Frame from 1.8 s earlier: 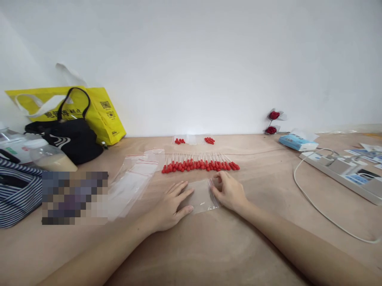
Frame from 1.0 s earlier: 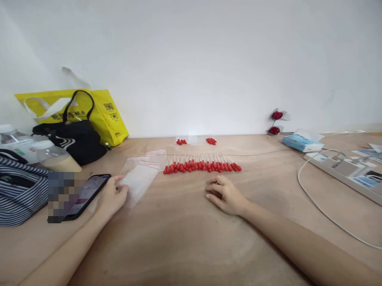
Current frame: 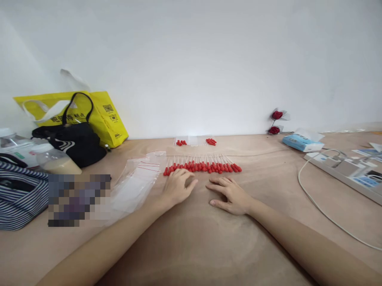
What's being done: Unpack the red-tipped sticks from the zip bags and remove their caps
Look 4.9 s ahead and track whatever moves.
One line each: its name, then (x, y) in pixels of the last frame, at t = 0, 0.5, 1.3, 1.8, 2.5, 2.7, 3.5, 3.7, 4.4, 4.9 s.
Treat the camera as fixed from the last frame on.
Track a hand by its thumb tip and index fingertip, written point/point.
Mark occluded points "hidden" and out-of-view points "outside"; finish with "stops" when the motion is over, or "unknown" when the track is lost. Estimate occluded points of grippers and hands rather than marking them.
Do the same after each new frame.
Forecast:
red cap: hidden hidden (191, 189) (193, 191) (192, 192) (182, 185) (179, 180) stops
clear glass stick: hidden hidden (201, 189) (202, 191) (202, 193) (210, 183) (204, 175) (204, 179) (186, 190) (186, 190)
red cap: hidden hidden hidden hidden hidden hidden (166, 171) (167, 171) (171, 173) (196, 190)
clear glass stick: hidden hidden hidden hidden hidden hidden hidden hidden (181, 165) (205, 189)
left hand: (196, 181)/(195, 178) (205, 161)/(200, 161) (191, 190)/(190, 191) (196, 193)/(198, 190) (189, 191)/(193, 193) (182, 187)/(185, 186) (184, 181)/(178, 181) (176, 173)/(172, 171) (170, 177)/(169, 174) (195, 192)/(198, 191)
right hand: (212, 206)/(206, 187) (212, 204)/(206, 187) (201, 192)/(198, 187) (204, 192)/(202, 192) (207, 192)/(206, 193) (214, 186)/(211, 185) (207, 186)/(203, 185) (206, 187)/(201, 184) (220, 187)/(215, 180) (207, 191)/(203, 188)

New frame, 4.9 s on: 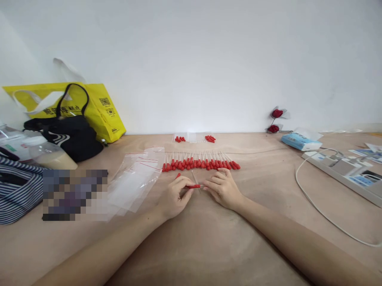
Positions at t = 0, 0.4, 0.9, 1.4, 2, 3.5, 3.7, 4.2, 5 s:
red cap: (195, 187) (196, 190) (169, 176) (171, 174) (173, 175) hidden (174, 177) stops
clear glass stick: (204, 186) (203, 190) (207, 175) (191, 178) (186, 186) (188, 183) stops
red cap: hidden hidden hidden hidden hidden (185, 182) (195, 193) (198, 191) (184, 183)
clear glass stick: hidden hidden hidden hidden hidden (198, 173) (205, 186) (205, 190) (208, 179)
left hand: (193, 189)/(196, 187) (195, 192)/(196, 192) (172, 177)/(173, 174) (171, 174)/(174, 168) (173, 179)/(173, 174) (181, 184)/(182, 182) (191, 196)/(193, 195) (197, 195)/(202, 186) (182, 183)/(185, 182)
right hand: (205, 187)/(201, 184) (203, 190)/(201, 189) (213, 182)/(205, 176) (194, 185)/(187, 183) (186, 209)/(180, 190) (211, 191)/(207, 176) (206, 195)/(200, 184) (207, 193)/(199, 191) (211, 181)/(206, 178)

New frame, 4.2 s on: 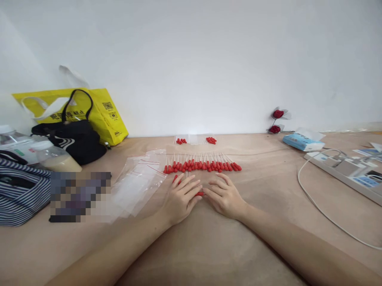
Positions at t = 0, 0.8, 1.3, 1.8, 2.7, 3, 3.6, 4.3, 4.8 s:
red cap: (199, 193) (186, 185) (169, 172) (170, 179) (172, 180) stops
clear glass stick: (206, 192) (209, 181) (202, 176) (192, 181) (192, 184) stops
red cap: hidden hidden hidden hidden (180, 164) (189, 181) (196, 185) (196, 187) (196, 188)
clear glass stick: hidden hidden hidden hidden hidden (201, 176) (203, 184) (203, 188) (203, 189)
left hand: (199, 197)/(204, 188) (184, 185)/(187, 184) (171, 176)/(169, 172) (173, 178)/(171, 175) (182, 162)/(179, 165) (184, 182)/(185, 181) (195, 187)/(198, 181) (191, 187)/(198, 188) (189, 188)/(198, 189)
right hand: (209, 195)/(201, 193) (212, 183)/(208, 179) (206, 181)/(199, 181) (190, 190)/(189, 185) (218, 192)/(212, 192) (212, 188)/(207, 176) (207, 185)/(200, 184) (203, 188)/(202, 188) (204, 189)/(202, 189)

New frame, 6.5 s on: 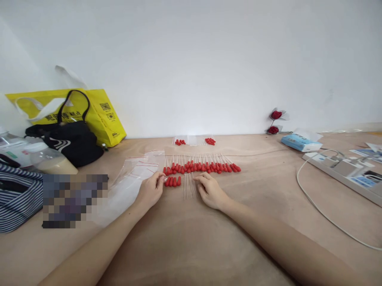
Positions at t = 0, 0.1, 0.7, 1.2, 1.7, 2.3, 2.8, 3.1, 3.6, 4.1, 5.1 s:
red cap: hidden hidden (167, 170) (176, 171) (198, 190) (198, 192) (195, 193) (173, 175) (175, 182) hidden hidden
clear glass stick: hidden hidden hidden (187, 165) (206, 189) (205, 192) (205, 193) (205, 180) (197, 180) (195, 186) hidden
red cap: hidden hidden hidden hidden hidden hidden hidden hidden hidden (166, 171) (197, 190)
left hand: (163, 177)/(166, 178) (164, 178)/(165, 178) (172, 171)/(166, 174) (172, 172)/(170, 172) (194, 194)/(195, 193) (196, 191)/(200, 191) (191, 192)/(195, 194) (171, 179)/(176, 174) (181, 181)/(179, 181) (174, 172)/(171, 169) (190, 195)/(196, 196)
right hand: (200, 186)/(192, 182) (202, 188)/(194, 182) (204, 191)/(199, 187) (219, 189)/(213, 180) (206, 191)/(202, 185) (206, 192)/(203, 191) (208, 192)/(205, 191) (213, 188)/(203, 179) (204, 183)/(196, 178) (195, 186)/(191, 181) (214, 189)/(205, 180)

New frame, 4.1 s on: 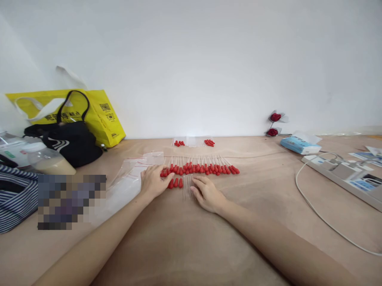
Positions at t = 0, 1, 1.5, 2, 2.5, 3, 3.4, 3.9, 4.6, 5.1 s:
red cap: (164, 172) (196, 193) (197, 193) (195, 195) (195, 196) (175, 178) (167, 182) stops
clear glass stick: hidden (204, 184) (205, 194) (202, 195) (202, 196) (205, 180) (197, 182) (196, 187) hidden hidden
red cap: hidden hidden hidden hidden hidden hidden hidden (166, 170) (185, 178) (197, 193)
clear glass stick: hidden hidden hidden hidden hidden hidden hidden hidden (196, 171) (206, 193)
left hand: (173, 173)/(170, 170) (188, 197)/(194, 198) (194, 198)/(199, 192) (193, 194)/(196, 196) (191, 195)/(196, 198) (172, 181)/(177, 175) (173, 180)/(169, 179) (175, 170)/(170, 171) (181, 179)/(180, 181) (196, 195)/(198, 191)
right hand: (193, 188)/(190, 183) (212, 191)/(204, 182) (204, 195)/(200, 192) (203, 196)/(200, 196) (203, 197)/(201, 197) (212, 187)/(203, 178) (203, 185)/(195, 182) (199, 187)/(193, 182) (216, 189)/(213, 174) (206, 194)/(202, 192)

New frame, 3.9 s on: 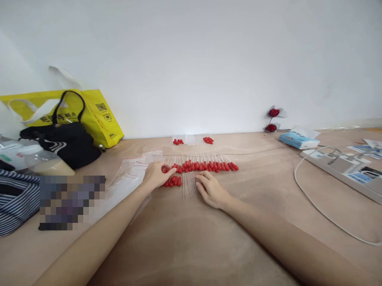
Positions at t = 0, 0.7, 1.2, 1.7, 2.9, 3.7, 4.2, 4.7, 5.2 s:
red cap: (165, 169) (184, 176) (196, 191) (198, 193) (167, 181) hidden hidden hidden hidden
clear glass stick: hidden (195, 169) (205, 190) (204, 193) (200, 181) (197, 185) stops
red cap: hidden hidden hidden hidden hidden (187, 168) (195, 161) (196, 190) (193, 197)
clear glass stick: hidden hidden hidden hidden hidden hidden (200, 152) (205, 189) (200, 196)
left hand: (175, 168)/(169, 169) (180, 178)/(179, 180) (195, 192)/(198, 189) (194, 192)/(198, 196) (170, 181)/(169, 176) (193, 172)/(191, 167) (195, 167)/(196, 164) (192, 195)/(197, 190) (194, 196)/(195, 198)
right hand: (198, 184)/(193, 180) (215, 186)/(212, 172) (206, 191)/(202, 189) (206, 193)/(202, 193) (206, 181)/(201, 182) (215, 187)/(206, 183) (219, 183)/(212, 179) (206, 191)/(200, 187) (204, 196)/(198, 195)

